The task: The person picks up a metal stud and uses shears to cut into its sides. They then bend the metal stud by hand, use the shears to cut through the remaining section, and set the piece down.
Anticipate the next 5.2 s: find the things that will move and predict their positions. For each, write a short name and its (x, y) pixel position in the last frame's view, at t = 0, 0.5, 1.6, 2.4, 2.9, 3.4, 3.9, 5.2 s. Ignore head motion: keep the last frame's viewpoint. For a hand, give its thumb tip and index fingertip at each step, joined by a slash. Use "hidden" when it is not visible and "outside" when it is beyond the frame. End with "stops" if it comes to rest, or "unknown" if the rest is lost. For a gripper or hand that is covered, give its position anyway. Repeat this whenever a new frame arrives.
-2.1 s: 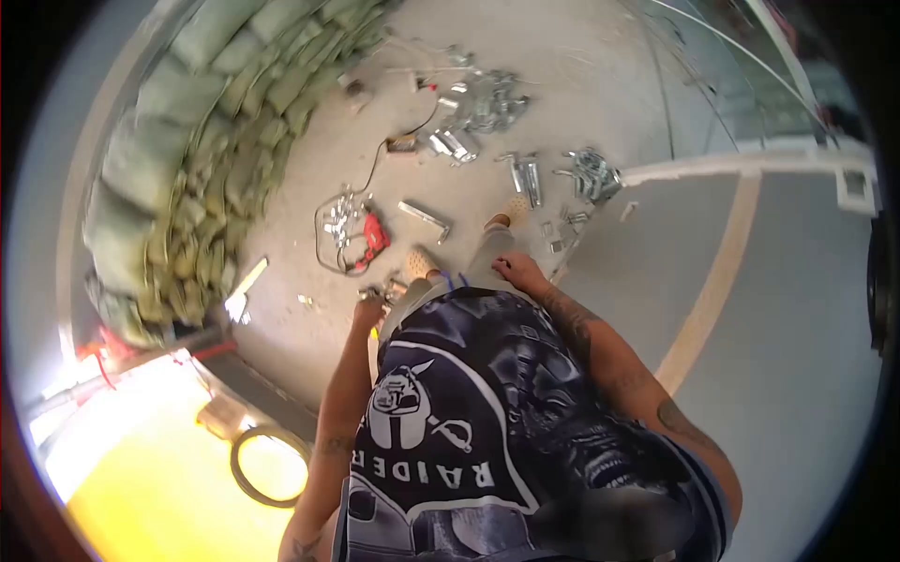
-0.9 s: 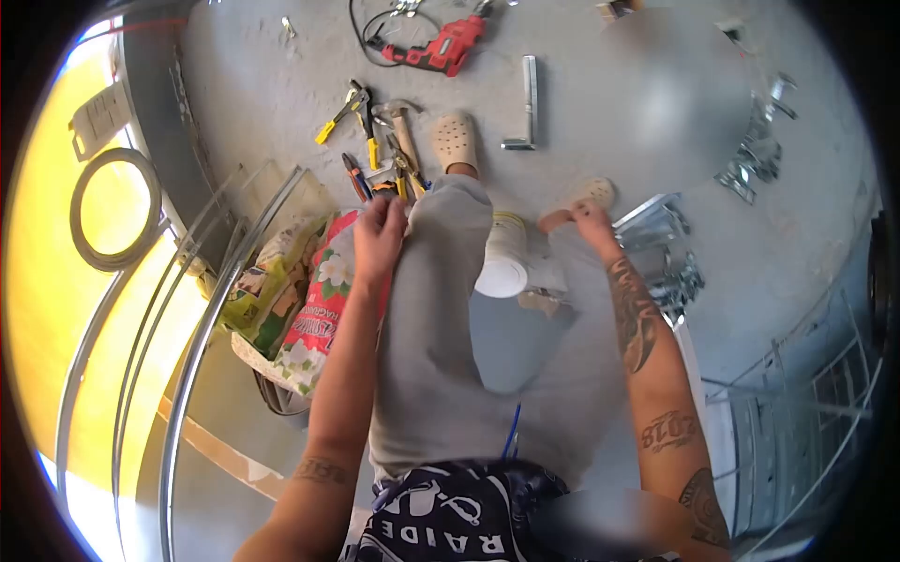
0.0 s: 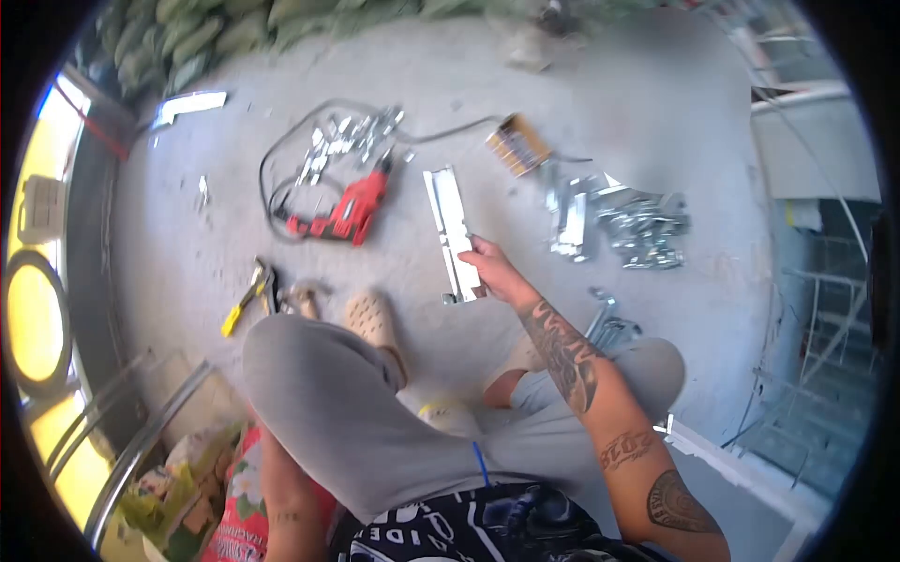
pliers with blue and orange handles: (236, 358) (112, 253) (592, 290) (599, 292) (585, 273) (587, 280) (584, 284) (587, 277)
L-shaped metal stud piece: (453, 236) (775, 183) (705, 160) (649, 168) (656, 155) (654, 157) (636, 168) (683, 218)
left hand: (259, 372)/(260, 374) (152, 343)/(137, 220) (514, 350)/(574, 311) (547, 321)/(581, 278) (550, 306)/(573, 249) (541, 311)/(580, 243) (547, 316)/(571, 261) (529, 347)/(556, 299)
right hand: (458, 256)/(452, 245) (769, 269)/(760, 184) (701, 302)/(678, 198) (679, 286)/(632, 197) (660, 260)/(662, 164) (649, 278)/(643, 182) (627, 274)/(637, 179) (690, 277)/(657, 214)

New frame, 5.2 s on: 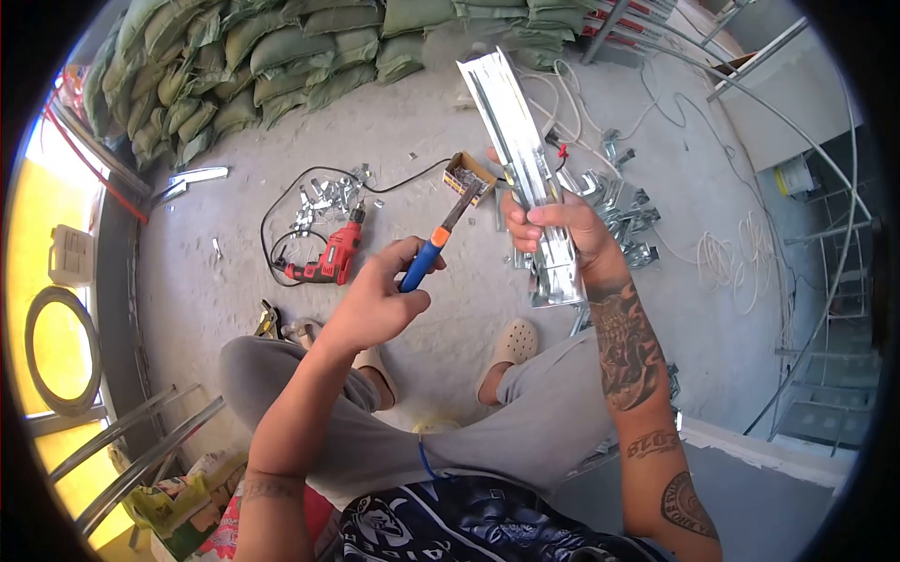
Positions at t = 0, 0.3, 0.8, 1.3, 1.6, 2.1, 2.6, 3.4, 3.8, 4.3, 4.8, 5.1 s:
pliers with blue and orange handles: (440, 237) (444, 243) (445, 242) (446, 251) (445, 251) (412, 230) (417, 248) (407, 228) (437, 242) (432, 250) (431, 245) (442, 247)
L-shaped metal stud piece: (529, 176) (488, 163) (475, 164) (472, 165) (471, 167) (499, 137) (481, 243) (517, 144) (487, 162) (478, 166) stops
left hand: (417, 302)/(436, 265) (420, 300)/(433, 260) (422, 288)/(419, 267) (422, 295)/(433, 242) (428, 284)/(432, 243) (410, 270)/(410, 257) (440, 320)/(438, 272) (407, 285)/(418, 258) (409, 295)/(434, 262) (427, 267)/(425, 252) (431, 270)/(429, 247) (435, 268)/(432, 237)
right hand: (536, 216)/(498, 179) (496, 235)/(483, 195) (495, 228)/(488, 168) (501, 235)/(484, 204) (503, 238)/(485, 208) (532, 215)/(518, 158) (496, 225)/(466, 216) (514, 180)/(500, 159) (490, 210)/(500, 170) (484, 212)/(488, 188) (483, 202)/(489, 187) (482, 203)/(488, 192)

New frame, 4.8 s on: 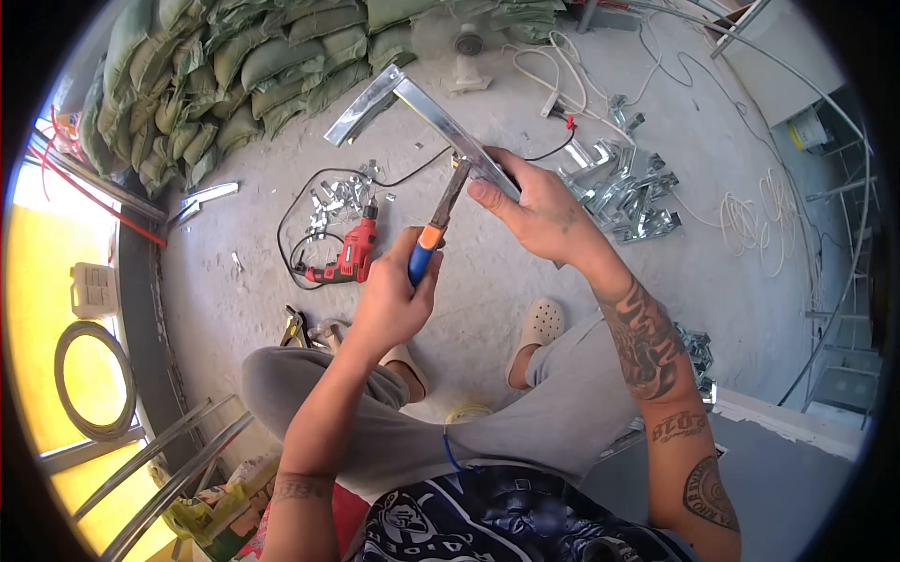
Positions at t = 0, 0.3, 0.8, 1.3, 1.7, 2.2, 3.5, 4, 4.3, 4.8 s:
pliers with blue and orange handles: (432, 236) (442, 237) (419, 230) (400, 228) (437, 232) (416, 249) (418, 248) (411, 260) stops
L-shaped metal stud piece: (464, 146) (462, 145) (556, 110) (627, 99) (652, 161) (645, 187) (626, 183) (620, 181) stops
left hand: (434, 262)/(430, 238) (437, 259)/(431, 228) (425, 259)/(432, 244) (408, 251)/(425, 241) (444, 240)/(457, 235) (426, 263)/(442, 260) (419, 262)/(433, 256) (415, 273)/(413, 281) stops
right hand: (470, 187)/(482, 169) (472, 188)/(482, 175) (594, 103)/(534, 128) (658, 105)/(598, 87) (676, 159)/(637, 145) (670, 188)/(631, 174) (645, 178)/(607, 171) (638, 175)/(604, 169) stops

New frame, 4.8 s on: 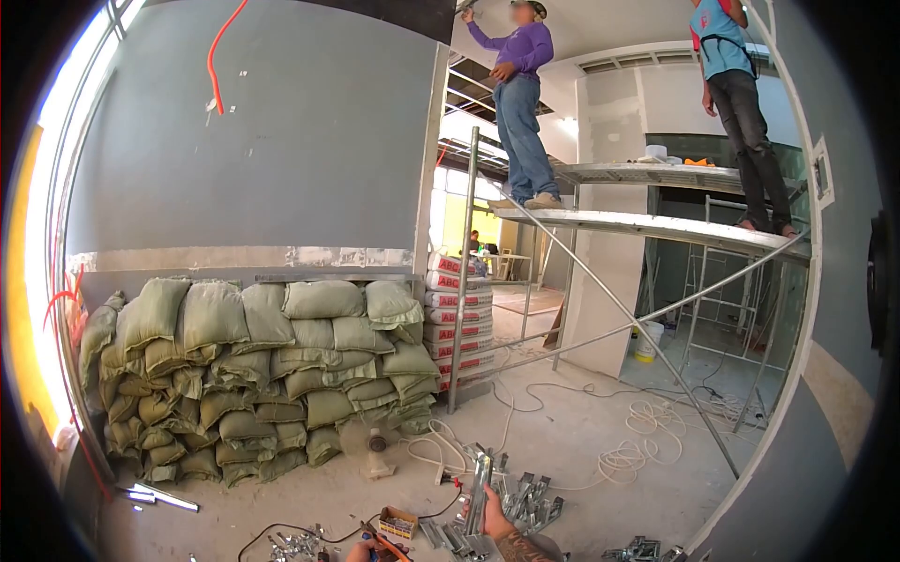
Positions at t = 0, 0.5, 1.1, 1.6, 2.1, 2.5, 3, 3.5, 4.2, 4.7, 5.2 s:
L-shaped metal stud piece: (478, 490) (476, 490) (473, 491) (472, 492) (472, 493) (472, 493) (471, 494) (456, 500) (408, 488) (397, 491) (397, 494)
left hand: (383, 546)/(384, 550) (383, 546)/(390, 545) (382, 546)/(392, 547) (383, 546)/(389, 546) (383, 546)/(390, 547) (385, 547)/(392, 547) (384, 546)/(394, 548) (390, 551)/(395, 537) (384, 554)/(379, 514) stops
right hand: (485, 483)/(467, 491) (483, 484)/(466, 492) (480, 485)/(462, 492) (479, 484)/(463, 492) (478, 485)/(462, 492) (478, 486)/(461, 493) (477, 486)/(460, 494) (461, 484)/(447, 499) (417, 480)/(406, 499) (408, 494)/(406, 508) (403, 497)/(407, 512)

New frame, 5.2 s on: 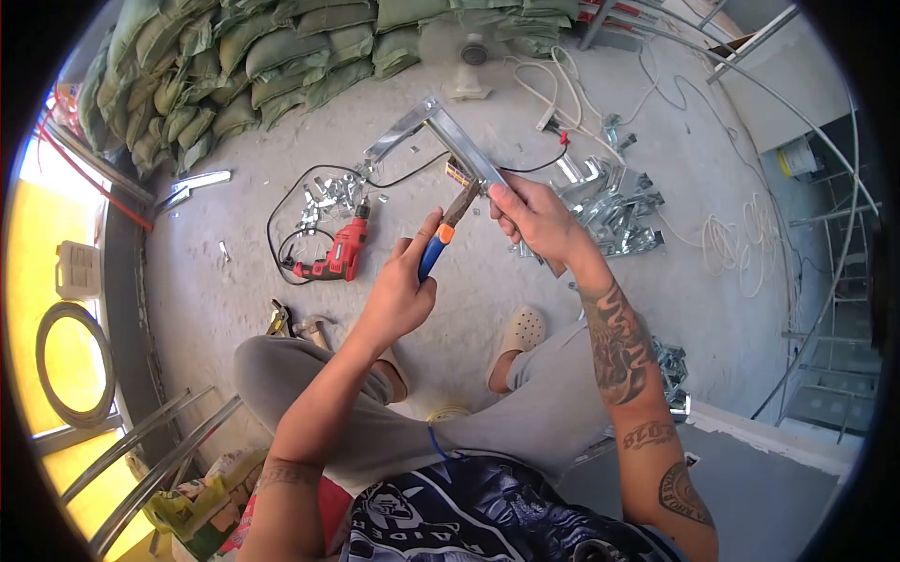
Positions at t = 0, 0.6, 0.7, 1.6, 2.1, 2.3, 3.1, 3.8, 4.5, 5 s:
pliers with blue and orange handles: (444, 233) (441, 231) (441, 233) (447, 235) (428, 230) (425, 229) (430, 231) (434, 241) (439, 240) (322, 206)
L-shaped metal stud piece: (481, 169) (488, 168) (485, 168) (480, 176) (571, 137) (569, 137) (473, 171) (485, 171) (480, 179) (715, 199)
left hand: (417, 283)/(434, 211) (407, 281)/(427, 209) (409, 282)/(429, 209) (416, 284)/(437, 218) (417, 295)/(438, 232) (413, 292)/(435, 229) (397, 281)/(421, 211) (401, 302)/(430, 220) (406, 294)/(432, 223) (325, 276)/(333, 199)
right hand: (492, 184)/(489, 207) (498, 180)/(497, 212) (496, 182)/(495, 213) (491, 187)/(492, 215) (595, 135)/(528, 125) (596, 135)/(523, 126) (489, 180)/(467, 190) (502, 172)/(473, 194) (478, 185)/(467, 189) (750, 180)/(719, 174)

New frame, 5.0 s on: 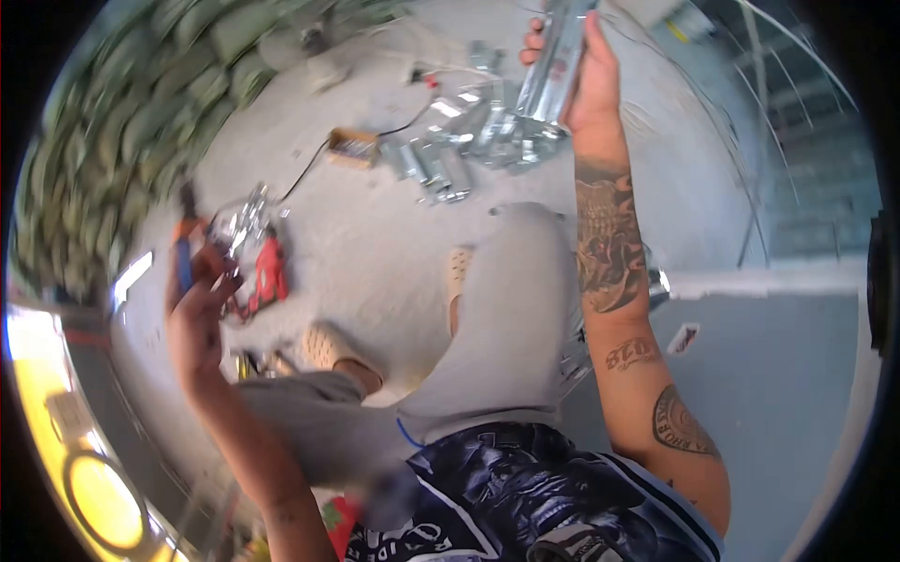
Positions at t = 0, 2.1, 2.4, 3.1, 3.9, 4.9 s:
pliers with blue and orange handles: (190, 236) (82, 360) (156, 251) (186, 214) (230, 157) (287, 175)
L-shaped metal stud piece: hidden (532, 256) (515, 255) (633, 25) (421, 22) (335, 91)
left hand: (212, 293)/(201, 226) (79, 354)/(68, 333) (140, 258)/(134, 239) (197, 236)/(204, 215) (242, 262)/(264, 161) (280, 245)/(286, 206)
right hand: (590, 15)/(551, 23) (517, 272)/(521, 270) (514, 269)/(516, 267) (645, 39)/(586, 29) (455, 19)/(397, 36) (358, 82)/(331, 113)

